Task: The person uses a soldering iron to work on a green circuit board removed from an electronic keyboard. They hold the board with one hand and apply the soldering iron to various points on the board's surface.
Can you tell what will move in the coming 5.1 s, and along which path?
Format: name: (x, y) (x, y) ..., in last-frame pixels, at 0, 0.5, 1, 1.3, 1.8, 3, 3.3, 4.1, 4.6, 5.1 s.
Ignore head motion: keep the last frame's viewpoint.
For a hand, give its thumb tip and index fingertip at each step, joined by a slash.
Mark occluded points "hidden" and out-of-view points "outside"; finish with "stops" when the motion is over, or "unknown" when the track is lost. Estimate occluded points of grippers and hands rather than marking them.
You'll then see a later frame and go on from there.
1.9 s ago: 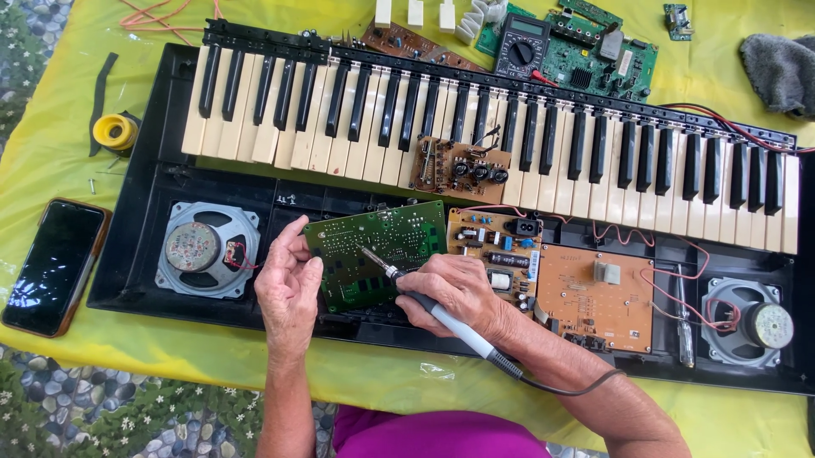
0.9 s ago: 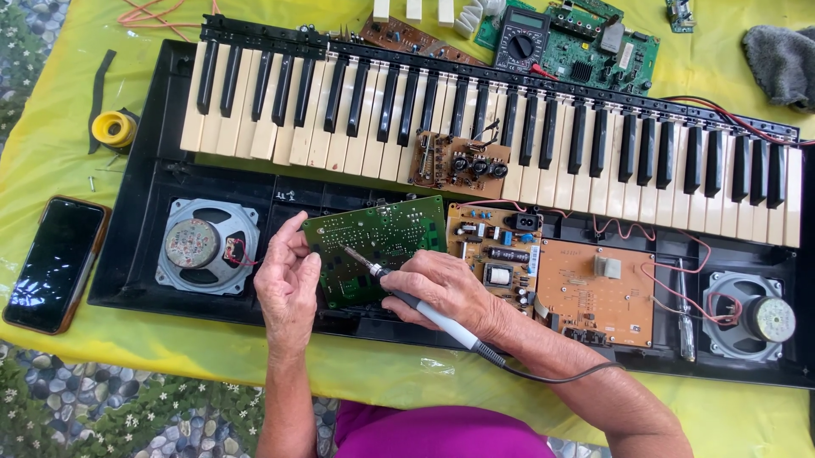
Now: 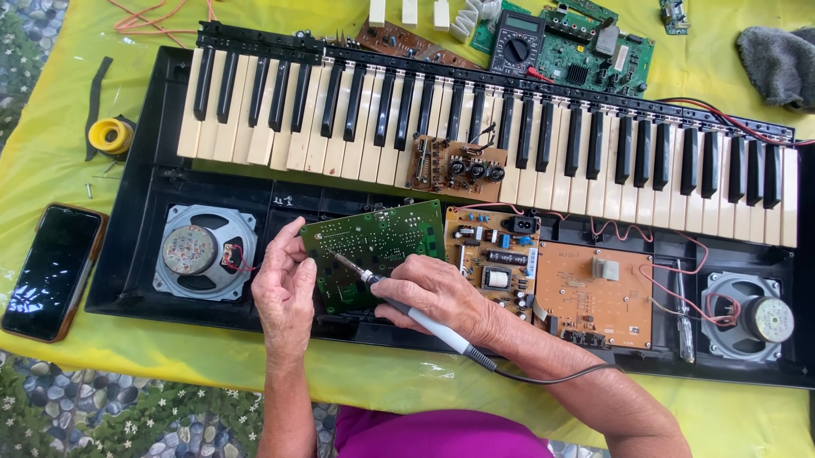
right hand: (377, 306)/(371, 287) (377, 307)/(371, 289) (381, 303)/(373, 287) (383, 302)/(374, 286) (384, 302)/(376, 286) (388, 299)/(379, 285) stops

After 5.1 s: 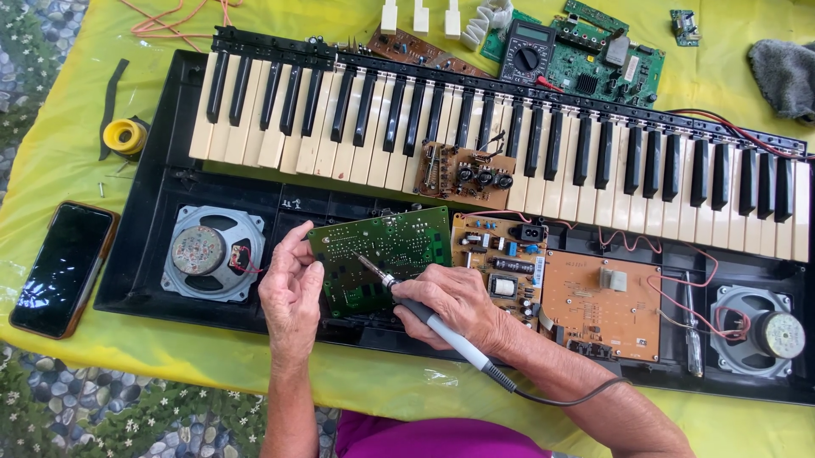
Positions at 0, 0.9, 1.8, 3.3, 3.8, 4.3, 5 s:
white-handled soldering iron: (436, 323) (439, 324) (442, 326) (447, 328) stops
right hand: (400, 304)/(392, 290) (404, 304)/(396, 290) (405, 303)/(399, 290) (411, 304)/(406, 292) (411, 304)/(404, 291) (412, 305)/(404, 294) (415, 303)/(410, 290)

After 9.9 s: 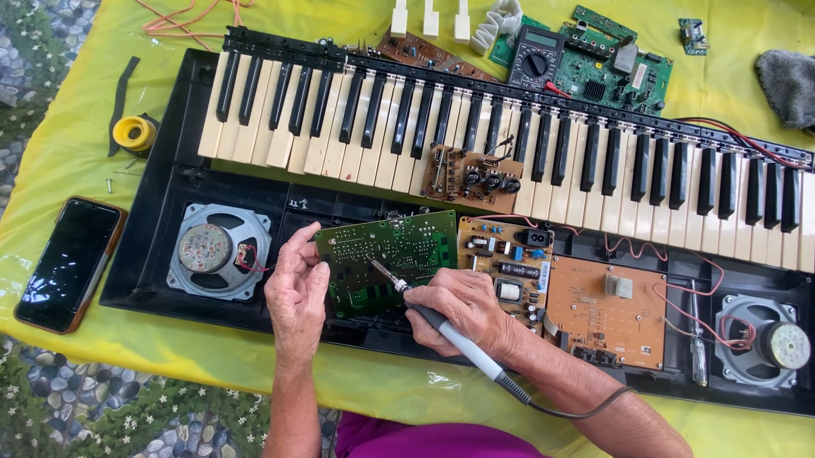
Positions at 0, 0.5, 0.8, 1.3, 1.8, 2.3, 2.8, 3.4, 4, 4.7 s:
white-handled soldering iron: (448, 331) (444, 331) (442, 331) (436, 329) (434, 328) (433, 329) (431, 328) stops
right hand: (413, 308)/(406, 297) (409, 309)/(401, 298) (404, 310)/(397, 298) (400, 309)/(392, 297) (398, 310)/(391, 297) (398, 311)/(390, 299) (397, 310)/(389, 297) stops

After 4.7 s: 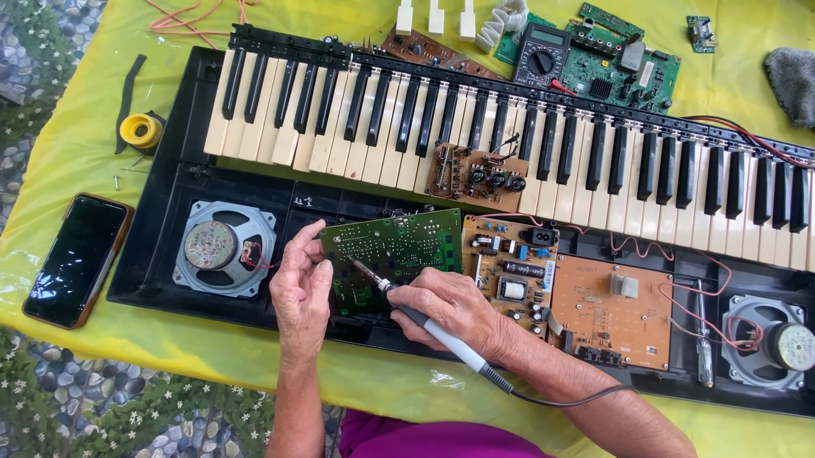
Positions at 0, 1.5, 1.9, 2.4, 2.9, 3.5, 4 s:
white-handled soldering iron: (430, 327) (428, 330) (446, 335) (446, 334) (452, 335) (457, 335) (609, 296)
right hand: (396, 309)/(388, 294) (394, 316)/(385, 300) (409, 316)/(399, 304) (410, 316)/(402, 304) (415, 314)/(406, 302) (418, 311)/(411, 303) (558, 254)/(538, 274)

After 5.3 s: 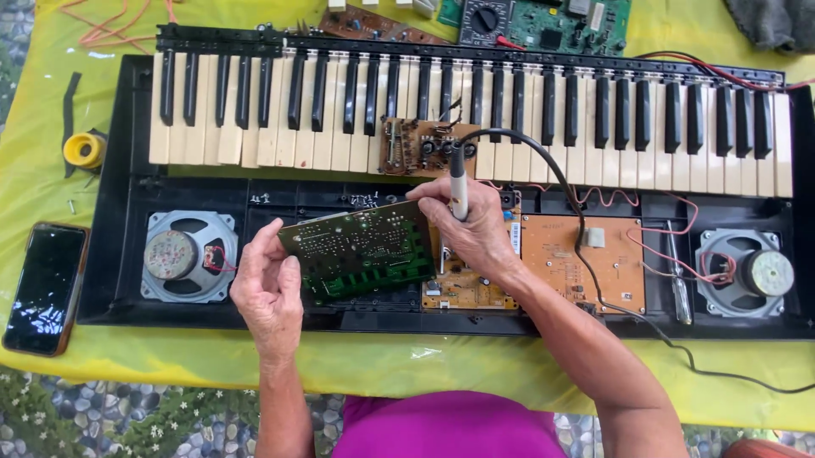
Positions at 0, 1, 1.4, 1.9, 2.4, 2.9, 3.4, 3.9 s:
green circuit board: (359, 251) (349, 252) (342, 253) (348, 254) stops
smartphone in brown case: (46, 290) (46, 290) (46, 290) (46, 290) (41, 282) (36, 284) (10, 295) outside
left hand: (287, 254)/(278, 224) (271, 234)/(275, 202) (265, 244)/(249, 206) (61, 282)/outside (77, 278)/(33, 250) (77, 290)/outside (77, 279)/outside (61, 284)/outside
right hand: (419, 197)/(412, 193) (417, 211)/(414, 206) (412, 218)/(409, 211) stops

